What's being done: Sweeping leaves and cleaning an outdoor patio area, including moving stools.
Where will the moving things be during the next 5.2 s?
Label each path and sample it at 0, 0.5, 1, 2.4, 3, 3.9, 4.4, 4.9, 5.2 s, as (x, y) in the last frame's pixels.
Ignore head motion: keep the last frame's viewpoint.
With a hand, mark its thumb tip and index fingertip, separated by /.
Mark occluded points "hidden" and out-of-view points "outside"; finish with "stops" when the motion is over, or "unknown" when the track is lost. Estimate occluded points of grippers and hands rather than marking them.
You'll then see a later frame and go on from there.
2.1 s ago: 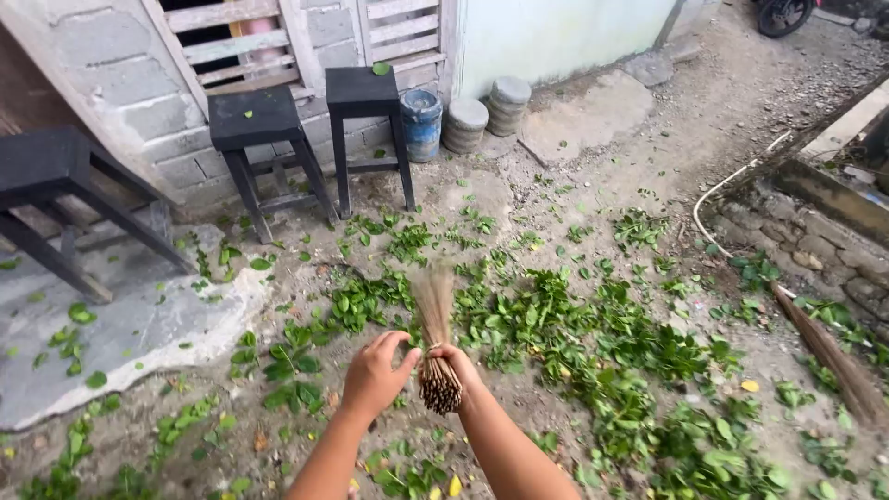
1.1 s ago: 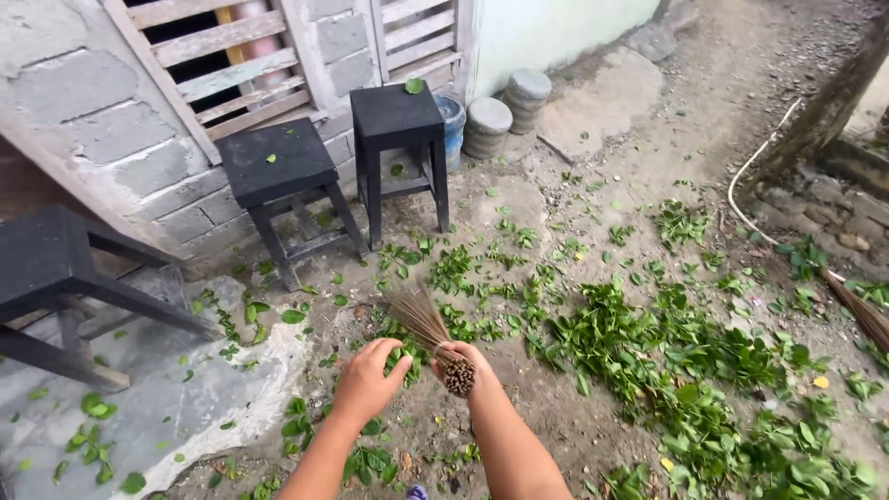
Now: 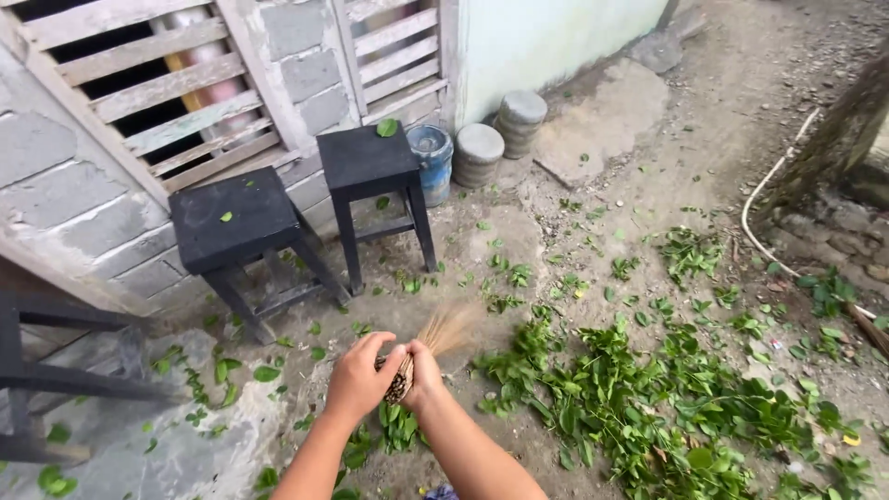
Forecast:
short stick broom: (426, 350) (490, 346) (512, 373) (484, 264) (511, 265) (552, 264) (562, 231) (518, 169) (559, 172)
left hand: (399, 349)/(390, 335) (437, 344)/(426, 333) (509, 345)/(502, 333) (463, 248)/(459, 239) (453, 208)/(452, 206) (474, 184)/(474, 181) (518, 162)/(515, 157) (533, 135)/(528, 130) (532, 130)/(526, 129)
right hand: (405, 341)/(394, 347) (474, 337)/(466, 341) (516, 383)/(507, 388) (482, 268)/(476, 274) (490, 256)/(494, 265) (531, 258)/(527, 265) (563, 221)/(557, 225) (521, 172)/(516, 176) (582, 176)/(579, 175)

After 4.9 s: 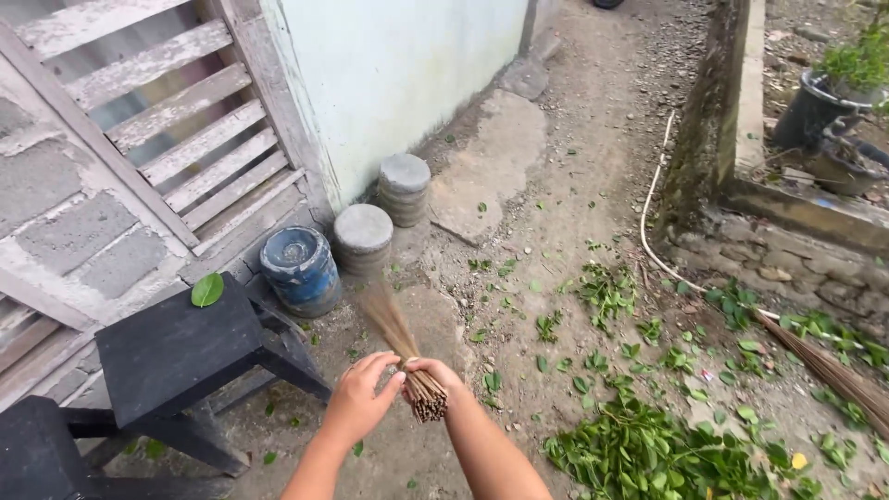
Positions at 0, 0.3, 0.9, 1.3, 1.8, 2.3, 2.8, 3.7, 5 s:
short stick broom: (406, 356) (469, 332) (528, 376) (567, 353) outside (535, 433) (593, 404) (385, 337) (497, 307)
left hand: (400, 376)/(393, 358) (401, 354)/(393, 340) (458, 372)/(452, 354) (503, 393)/(497, 371) (507, 418)/(506, 394) (518, 408)/(516, 383) (440, 366)/(436, 348) (365, 306)/(363, 290) (445, 295)/(441, 282)
right hand: (411, 364)/(405, 366) (501, 332)/(496, 334) (535, 372)/(528, 373) (561, 352)/(547, 354) (677, 440)/(667, 439) (549, 435)/(541, 437) (546, 396)/(572, 407) (377, 348)/(373, 348) (496, 311)/(488, 315)

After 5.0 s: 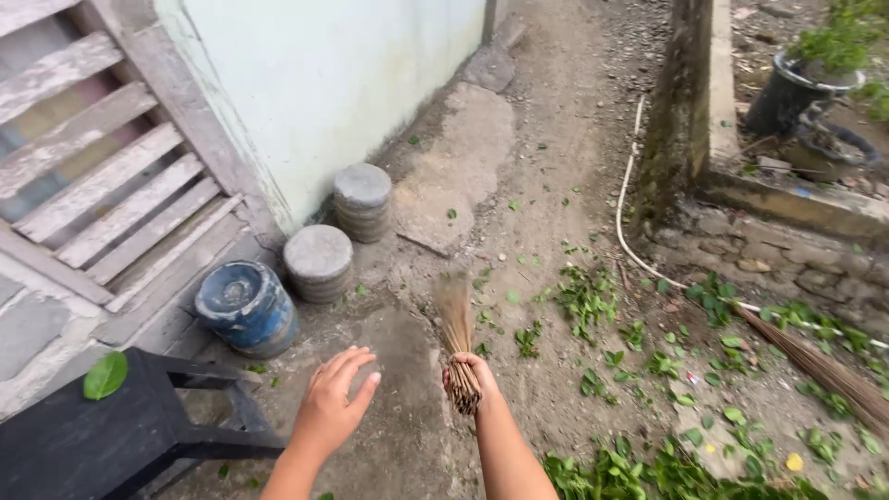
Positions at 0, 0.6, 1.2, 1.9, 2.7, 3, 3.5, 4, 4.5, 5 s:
short stick broom: (458, 347) (474, 366) (497, 390) (532, 412) (555, 340) (450, 299) (554, 288) (459, 258) (607, 305) (645, 322)
left hand: (375, 378)/(370, 357) (456, 376)/(450, 353) (483, 378)/(477, 352) (486, 442)/(481, 411) (443, 381)/(438, 358) (405, 335)/(402, 318) (408, 243)/(409, 231) (442, 235)/(443, 223) (508, 239)/(508, 227) (539, 262)/(539, 248)
right hand: (458, 353)/(449, 358) (470, 370)/(463, 376) (500, 382)/(490, 389) (536, 417)/(524, 418) (551, 343)/(541, 337) (449, 297)/(443, 305) (526, 264)/(520, 266) (467, 258)/(462, 261) (595, 298)/(588, 302) (659, 328)/(655, 328)

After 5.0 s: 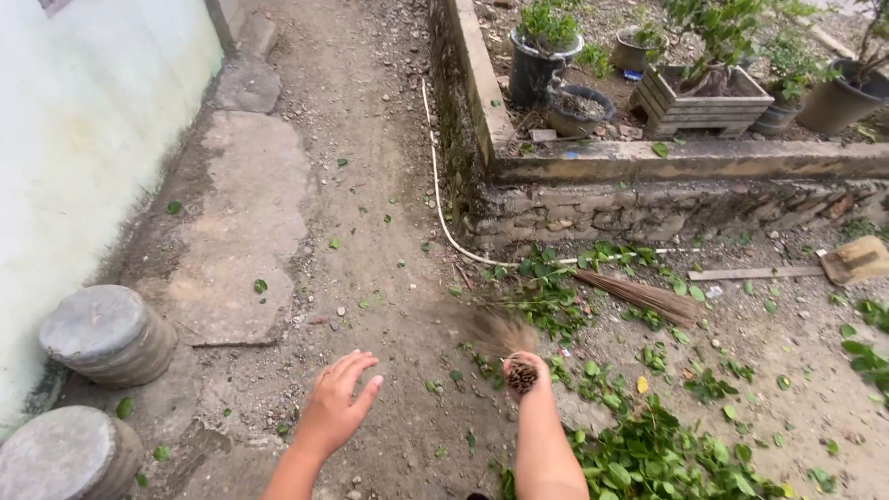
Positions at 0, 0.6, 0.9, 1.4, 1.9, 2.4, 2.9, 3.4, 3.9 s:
short stick broom: (510, 350) (483, 363) (565, 384) (516, 339) (650, 390) (544, 397) (693, 454) outside (570, 419)
left hand: (377, 382)/(371, 362) (461, 365)/(458, 343) (463, 360)/(460, 339) (478, 368)/(474, 345) (522, 367)/(518, 344) (554, 360)/(551, 338) (590, 369)/(588, 346) (642, 402)/(643, 379) (541, 378)/(540, 352)
right hand: (524, 349)/(521, 352) (494, 352)/(482, 359) (582, 366)/(573, 370) (541, 330)/(533, 334) (625, 356)/(613, 350) (552, 397)/(542, 402) (671, 454)/(663, 457) outside (565, 434)/(555, 432)

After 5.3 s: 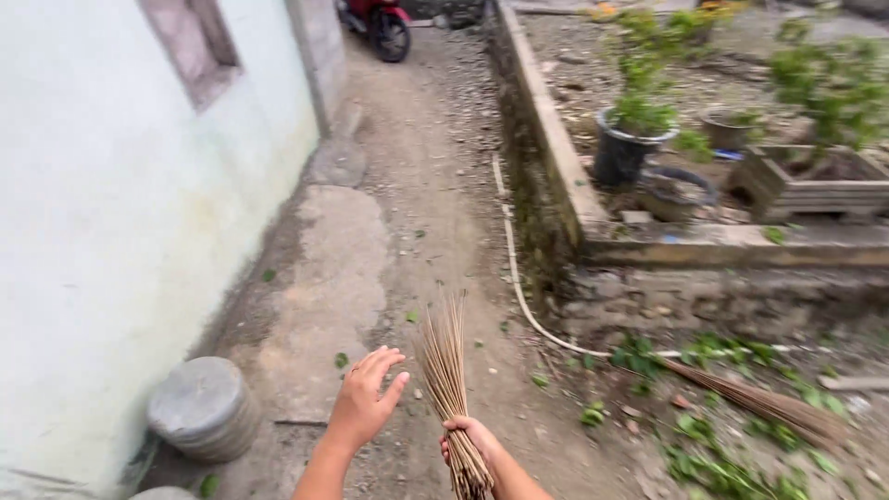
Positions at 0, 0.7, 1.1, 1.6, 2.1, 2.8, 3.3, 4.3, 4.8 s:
short stick broom: (453, 403) (369, 360) (507, 399) (531, 337) (740, 441) outside outside outside outside
left hand: (404, 377)/(399, 358) (299, 322)/(295, 311) (400, 326)/(400, 311) (503, 340)/(502, 322) (622, 370)/(615, 349) (761, 435)/(758, 410) outside/(835, 476) (837, 475)/(834, 453) (795, 385)/(792, 366)
right hand: (446, 425)/(442, 439) (355, 367)/(352, 372) (520, 395)/(511, 404) (524, 338)/(519, 343) (717, 424)/(705, 423) outside outside outside outside

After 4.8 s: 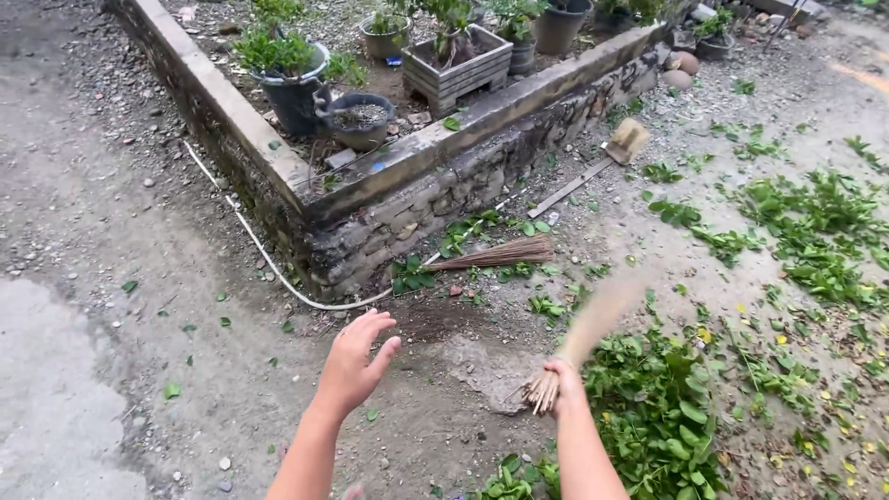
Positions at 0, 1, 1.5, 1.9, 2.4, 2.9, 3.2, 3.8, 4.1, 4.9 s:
short stick broom: (572, 350) (441, 267) (507, 283) (487, 267) (614, 268) (559, 296) (653, 320) (552, 290) (607, 293) (499, 165)
left hand: (396, 343)/(390, 322) (351, 231)/(351, 218) (355, 223)/(353, 210) (437, 216)/(435, 203) (488, 216)/(482, 204) (557, 231)/(553, 218) (557, 226)/(552, 212) (552, 217)/(548, 204) (503, 205)/(496, 193) (501, 173)/(499, 146)
right hand: (544, 361)/(543, 364) (420, 274)/(418, 281) (496, 278)/(503, 280) (487, 279)/(480, 281) (590, 273)/(588, 277) (574, 311)/(563, 313) (666, 323)/(653, 329) (569, 302)/(564, 312) (614, 293)/(609, 297) (518, 147)/(498, 163)

